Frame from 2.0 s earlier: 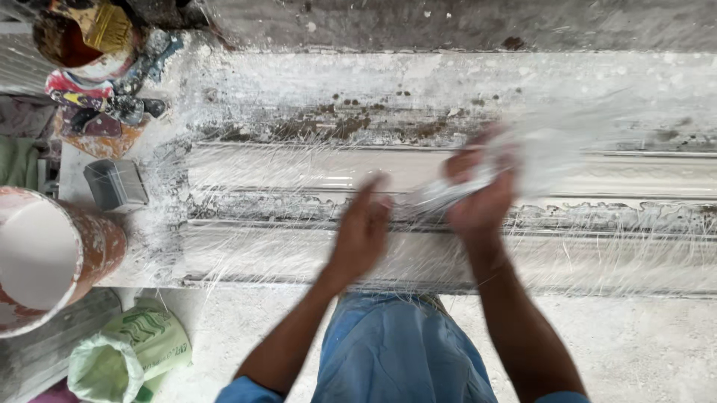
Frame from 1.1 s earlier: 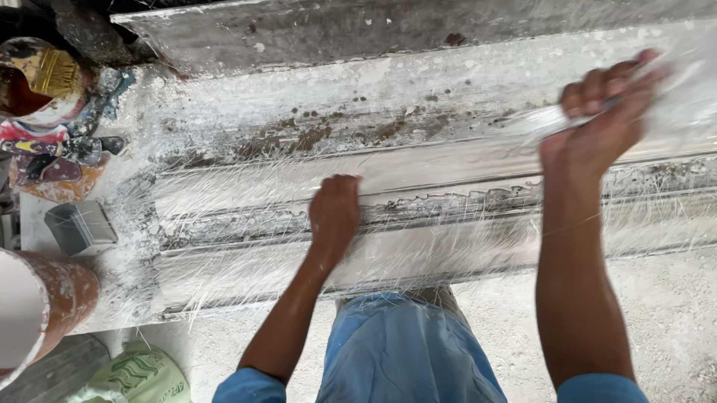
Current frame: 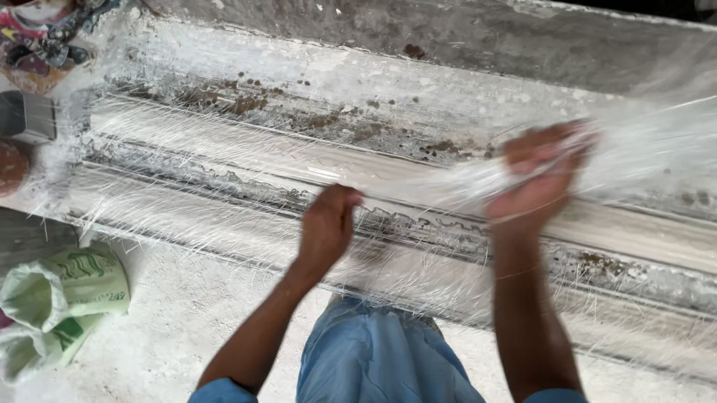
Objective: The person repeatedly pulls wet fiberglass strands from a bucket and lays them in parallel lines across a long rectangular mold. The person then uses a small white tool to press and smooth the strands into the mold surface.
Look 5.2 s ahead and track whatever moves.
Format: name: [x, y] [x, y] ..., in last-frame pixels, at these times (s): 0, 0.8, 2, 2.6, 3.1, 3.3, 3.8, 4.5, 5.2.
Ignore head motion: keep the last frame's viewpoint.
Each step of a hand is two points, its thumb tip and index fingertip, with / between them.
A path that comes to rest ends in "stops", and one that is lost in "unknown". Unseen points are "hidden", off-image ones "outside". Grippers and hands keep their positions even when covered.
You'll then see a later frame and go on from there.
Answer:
bundle of white fiberglass strands: [555, 159] [663, 179] outside outside outside outside outside outside outside
left hand: [353, 199]/[360, 200] [329, 171]/[311, 157] [390, 177]/[370, 164] [420, 187]/[392, 164] [439, 196]/[431, 186] [518, 222]/[505, 197] [481, 214]/[467, 187] [581, 245]/[557, 215] [707, 285]/[688, 271]
right hand: [585, 149]/[552, 147] [715, 171]/[686, 148] outside outside outside outside outside outside outside

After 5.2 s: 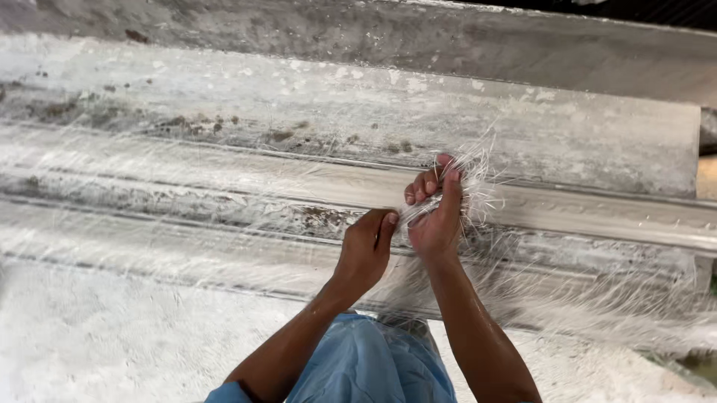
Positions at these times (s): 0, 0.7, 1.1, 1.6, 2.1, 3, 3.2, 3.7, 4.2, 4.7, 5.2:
bundle of white fiberglass strands: [454, 190] [502, 179] [532, 180] [622, 147] hidden hidden hidden hidden hidden hidden hidden
left hand: [382, 220]/[382, 211] [384, 206]/[389, 203] [370, 195]/[341, 169] [366, 200]/[352, 176] [248, 297]/[222, 284] outside outside outside outside outside outside
right hand: [466, 167]/[445, 156] [552, 151]/[525, 155] [566, 148]/[545, 166] [669, 132]/[629, 141] [402, 168]/[391, 152] outside outside outside outside outside outside

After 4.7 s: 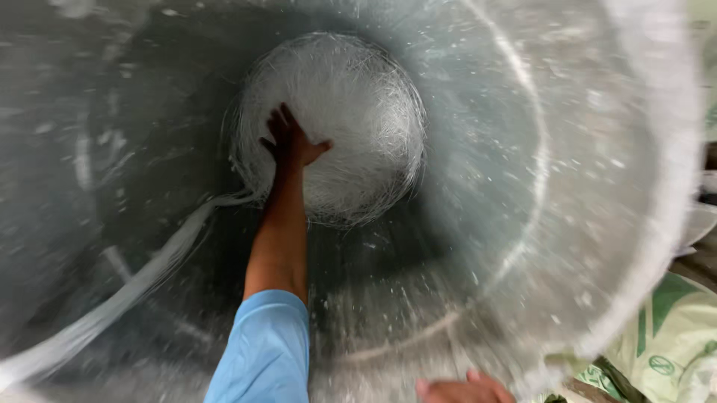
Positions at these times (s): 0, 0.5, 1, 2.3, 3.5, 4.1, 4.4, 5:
bundle of white fiberglass strands: hidden [344, 122] hidden outside outside outside outside outside
left hand: [334, 141]/[286, 99] [311, 148]/[317, 106] unknown
right hand: [428, 391]/[422, 377] [424, 368]/[409, 355] unknown

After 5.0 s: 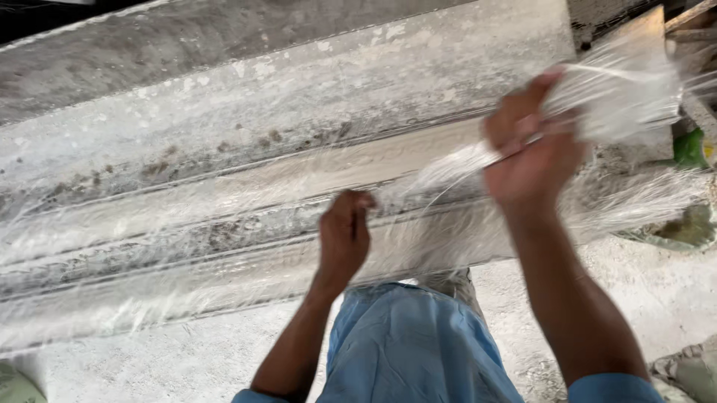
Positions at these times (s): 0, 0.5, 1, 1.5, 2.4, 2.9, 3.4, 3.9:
bundle of white fiberglass strands: [566, 118] [587, 120] outside outside outside outside outside outside
left hand: [363, 203]/[371, 205] [467, 200]/[465, 177] [387, 165]/[357, 157] [446, 146]/[438, 153] [513, 121]/[503, 129] [452, 145]/[426, 141] [477, 148]/[476, 149] [361, 163]/[360, 161]
right hand: [575, 106]/[544, 95] [603, 89]/[572, 97] outside outside outside outside outside outside

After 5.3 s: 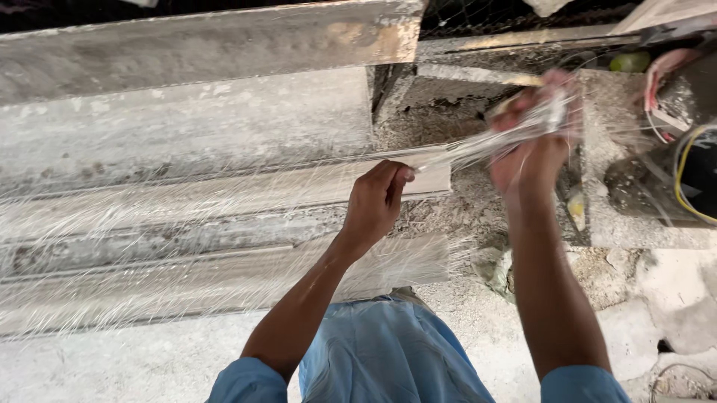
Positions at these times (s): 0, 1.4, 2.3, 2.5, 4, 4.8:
bundle of white fiberglass strands: [527, 125] [538, 138] [501, 169] [545, 156] [614, 139] [593, 113]
left hand: [406, 172]/[409, 175] [468, 159]/[467, 158] [460, 187]/[459, 178] [436, 171]/[437, 173] [421, 156]/[420, 117] [356, 177]/[357, 171]
right hand: [552, 86]/[541, 88] [561, 118]/[573, 105] [531, 155]/[504, 140] [587, 119]/[568, 111] [663, 109]/[621, 134] [615, 37]/[578, 59]

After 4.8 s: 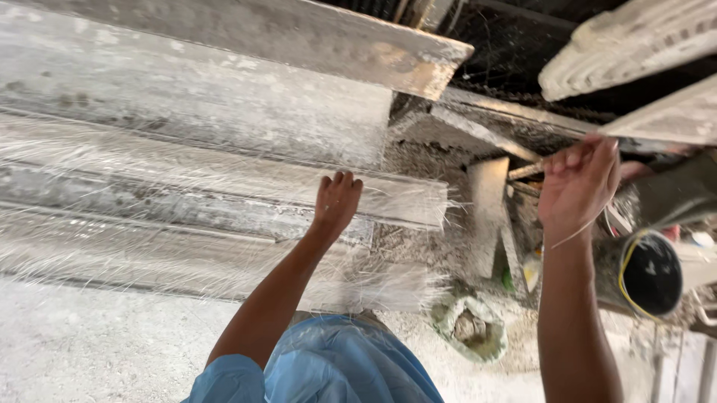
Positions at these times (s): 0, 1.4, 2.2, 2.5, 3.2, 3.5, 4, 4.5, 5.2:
left hand: [352, 190]/[354, 186] [388, 225]/[387, 203] [366, 237]/[365, 218] [368, 254]/[366, 245] [387, 290]/[385, 282] [391, 288]/[390, 278] [407, 294]/[408, 270] [420, 229]/[420, 226] [413, 210]/[422, 205]
right hand: [617, 139]/[584, 147] [433, 239]/[449, 215] [474, 208]/[475, 198] [468, 229]/[465, 229] [442, 281]/[440, 276] [440, 282]/[437, 275] [453, 295]/[453, 290] [492, 231]/[488, 229] [460, 186]/[454, 189]

